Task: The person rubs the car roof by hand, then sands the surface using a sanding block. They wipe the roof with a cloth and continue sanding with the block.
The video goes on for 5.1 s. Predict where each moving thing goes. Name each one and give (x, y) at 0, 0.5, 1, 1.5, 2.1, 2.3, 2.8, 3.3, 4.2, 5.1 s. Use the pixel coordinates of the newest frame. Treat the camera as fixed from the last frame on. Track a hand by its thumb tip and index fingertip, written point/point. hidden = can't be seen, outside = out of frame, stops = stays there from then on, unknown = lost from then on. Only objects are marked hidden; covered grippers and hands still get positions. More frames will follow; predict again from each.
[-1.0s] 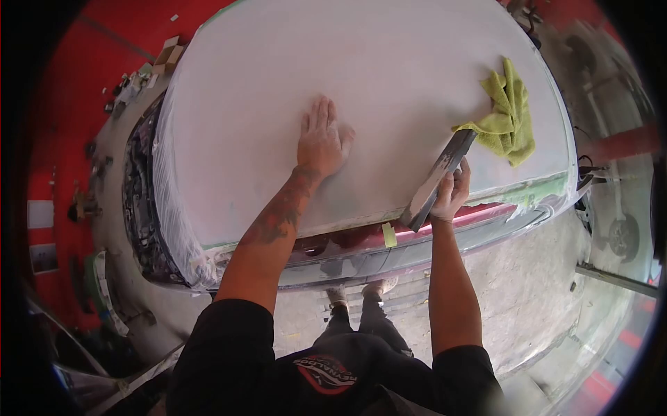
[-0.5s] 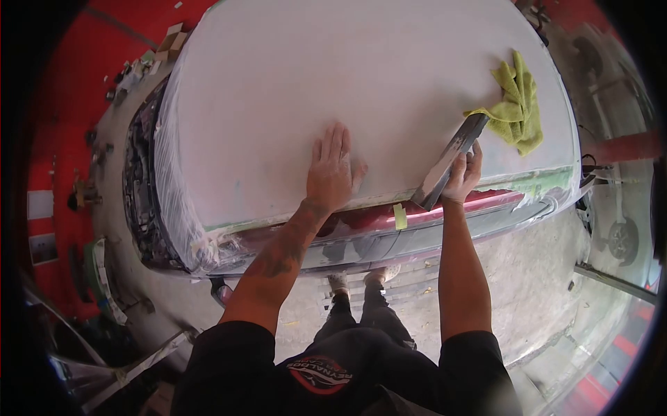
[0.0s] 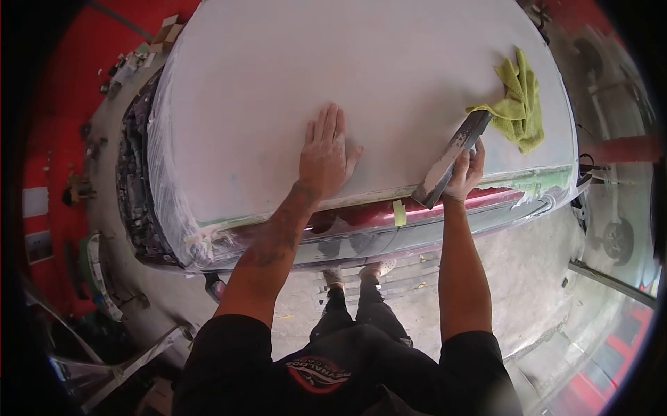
left hand: (358, 149)/(341, 112) (357, 128)/(337, 96) (354, 171)/(338, 135) (350, 205)/(334, 169) (368, 107)/(352, 75) (391, 79)/(376, 49) (466, 89)/(459, 58) (391, 57)/(374, 29) (240, 97)/(217, 89) (221, 187)/(195, 180)

